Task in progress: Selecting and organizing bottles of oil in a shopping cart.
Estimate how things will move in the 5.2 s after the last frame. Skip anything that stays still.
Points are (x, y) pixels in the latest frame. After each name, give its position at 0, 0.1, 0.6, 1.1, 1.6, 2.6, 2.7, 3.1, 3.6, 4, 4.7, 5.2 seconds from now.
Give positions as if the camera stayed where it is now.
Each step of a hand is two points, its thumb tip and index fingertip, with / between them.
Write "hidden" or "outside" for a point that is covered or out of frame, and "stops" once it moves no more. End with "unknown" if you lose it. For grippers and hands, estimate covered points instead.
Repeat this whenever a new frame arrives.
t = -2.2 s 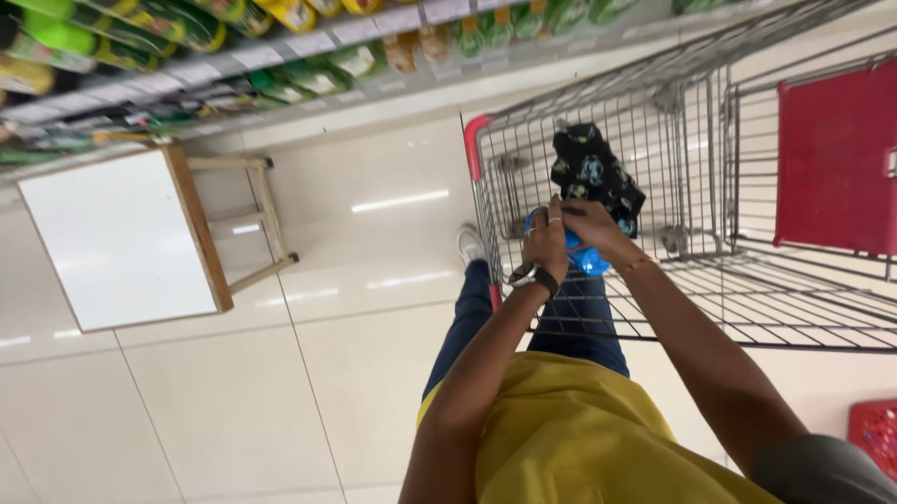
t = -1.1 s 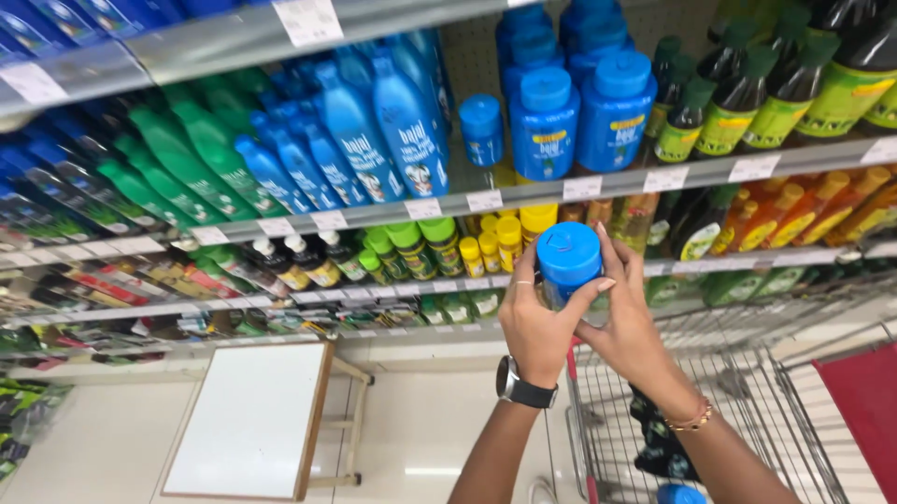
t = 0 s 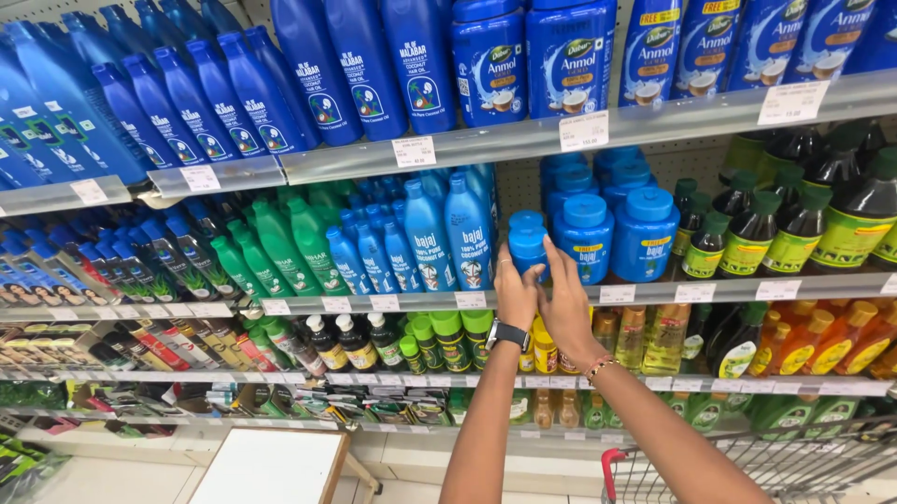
small blue oil jar: (528, 253) (528, 251) (528, 245) (527, 244) (531, 241) (543, 240) stops
small blue oil jar: hidden hidden hidden hidden hidden hidden hidden hidden outside outside outside (689, 434)
left hand: (538, 265)/(506, 238) (534, 266)/(507, 237) (532, 267)/(502, 239) (531, 266)/(518, 258) (529, 267)/(520, 254) (608, 407)/(602, 379) (629, 429)/(625, 403) outside outside outside outside (715, 474)/(658, 415)
right hand: (538, 286)/(547, 237) (536, 283)/(541, 237) (536, 282)/(537, 250) (538, 282)/(539, 268) (542, 284)/(535, 264) (610, 413)/(616, 390) (631, 435)/(635, 410) outside outside outside outside (721, 476)/(704, 413)

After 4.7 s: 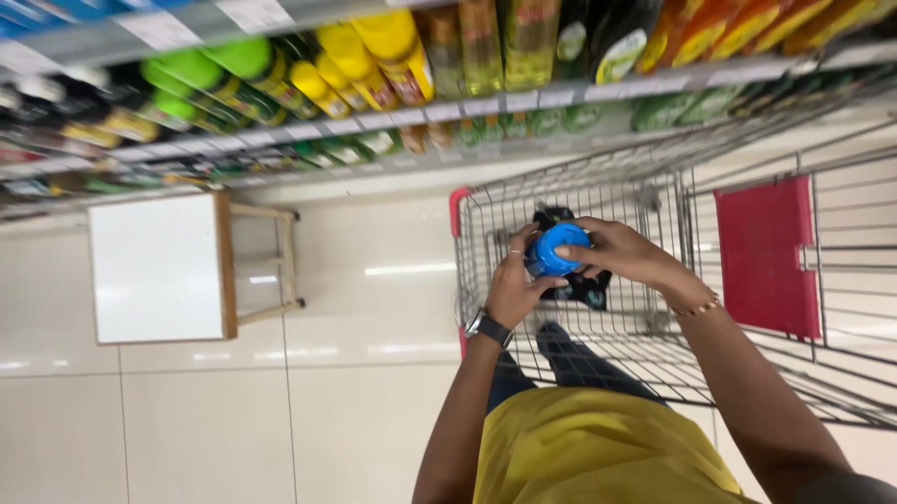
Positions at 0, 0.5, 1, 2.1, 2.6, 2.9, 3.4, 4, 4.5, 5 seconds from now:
small blue oil jar: (559, 251) (475, 181) (374, 120) outside outside outside hidden hidden hidden hidden
left hand: (564, 281)/(533, 223) (481, 236)/(430, 169) (387, 171)/(296, 98) outside outside outside outside outside outside outside
right hand: (563, 252)/(561, 233) (500, 227)/(501, 148) (352, 178)/(389, 53) outside outside outside outside outside outside outside

